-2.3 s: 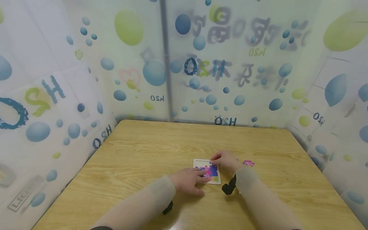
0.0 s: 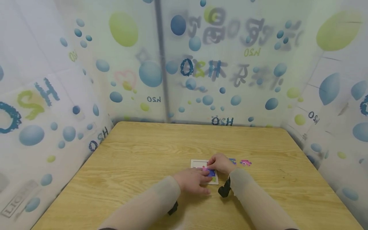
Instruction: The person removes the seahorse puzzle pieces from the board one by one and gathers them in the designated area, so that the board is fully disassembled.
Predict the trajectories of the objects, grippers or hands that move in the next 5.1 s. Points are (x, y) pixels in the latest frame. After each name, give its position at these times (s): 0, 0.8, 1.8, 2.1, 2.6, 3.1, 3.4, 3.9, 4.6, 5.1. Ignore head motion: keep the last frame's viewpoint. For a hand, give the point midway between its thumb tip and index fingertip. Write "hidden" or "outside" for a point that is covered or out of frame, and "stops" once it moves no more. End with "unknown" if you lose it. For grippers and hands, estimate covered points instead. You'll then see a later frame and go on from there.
blue-purple corner puzzle piece: hidden (211, 164) (211, 163) (211, 163) (211, 163) (211, 163) (211, 163) (211, 163) (224, 160) (238, 158)
right hand: (205, 168) (205, 165) (207, 164) (206, 164) (207, 164) (207, 163) (209, 163) (210, 162) (221, 157) (235, 156)

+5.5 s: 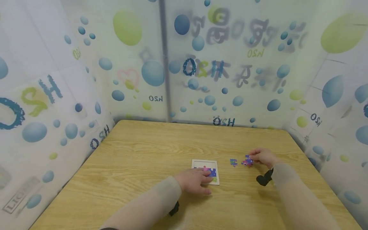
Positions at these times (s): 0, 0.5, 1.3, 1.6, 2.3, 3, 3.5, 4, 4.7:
blue-purple corner puzzle piece: (249, 159) (257, 162) (260, 165) stops
right hand: (246, 157) (255, 160) (258, 163) (259, 162) (229, 156) (204, 168) stops

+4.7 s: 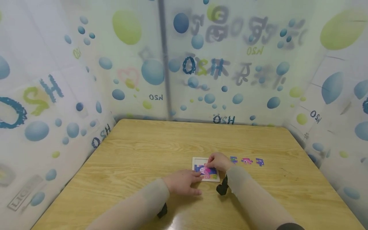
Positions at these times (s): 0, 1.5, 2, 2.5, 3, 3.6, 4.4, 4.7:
right hand: (205, 166) (193, 168) stops

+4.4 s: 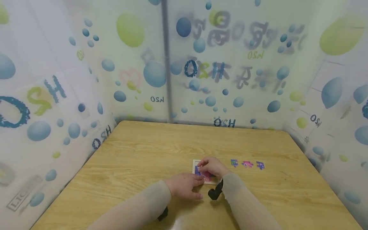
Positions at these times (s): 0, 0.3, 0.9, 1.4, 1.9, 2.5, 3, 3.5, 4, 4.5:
blue and white puzzle piece: (198, 170) (198, 170) (198, 170) (198, 170) (199, 169) (200, 166) (212, 163) (231, 164) (237, 171) (237, 172)
right hand: (195, 169) (195, 169) (195, 168) (196, 168) (197, 167) (198, 164) (210, 161) (228, 163) (235, 169) (236, 172)

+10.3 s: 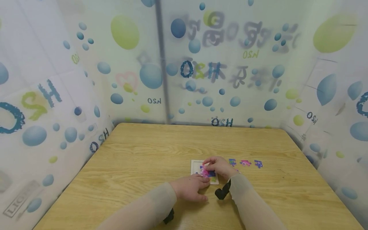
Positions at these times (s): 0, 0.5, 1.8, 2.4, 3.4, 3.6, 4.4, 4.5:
pink puzzle piece: (205, 171) (205, 169) (237, 169) (248, 172) stops
right hand: (201, 167) (202, 165) (233, 166) (244, 169) (247, 171) (245, 169) (211, 166) (209, 167)

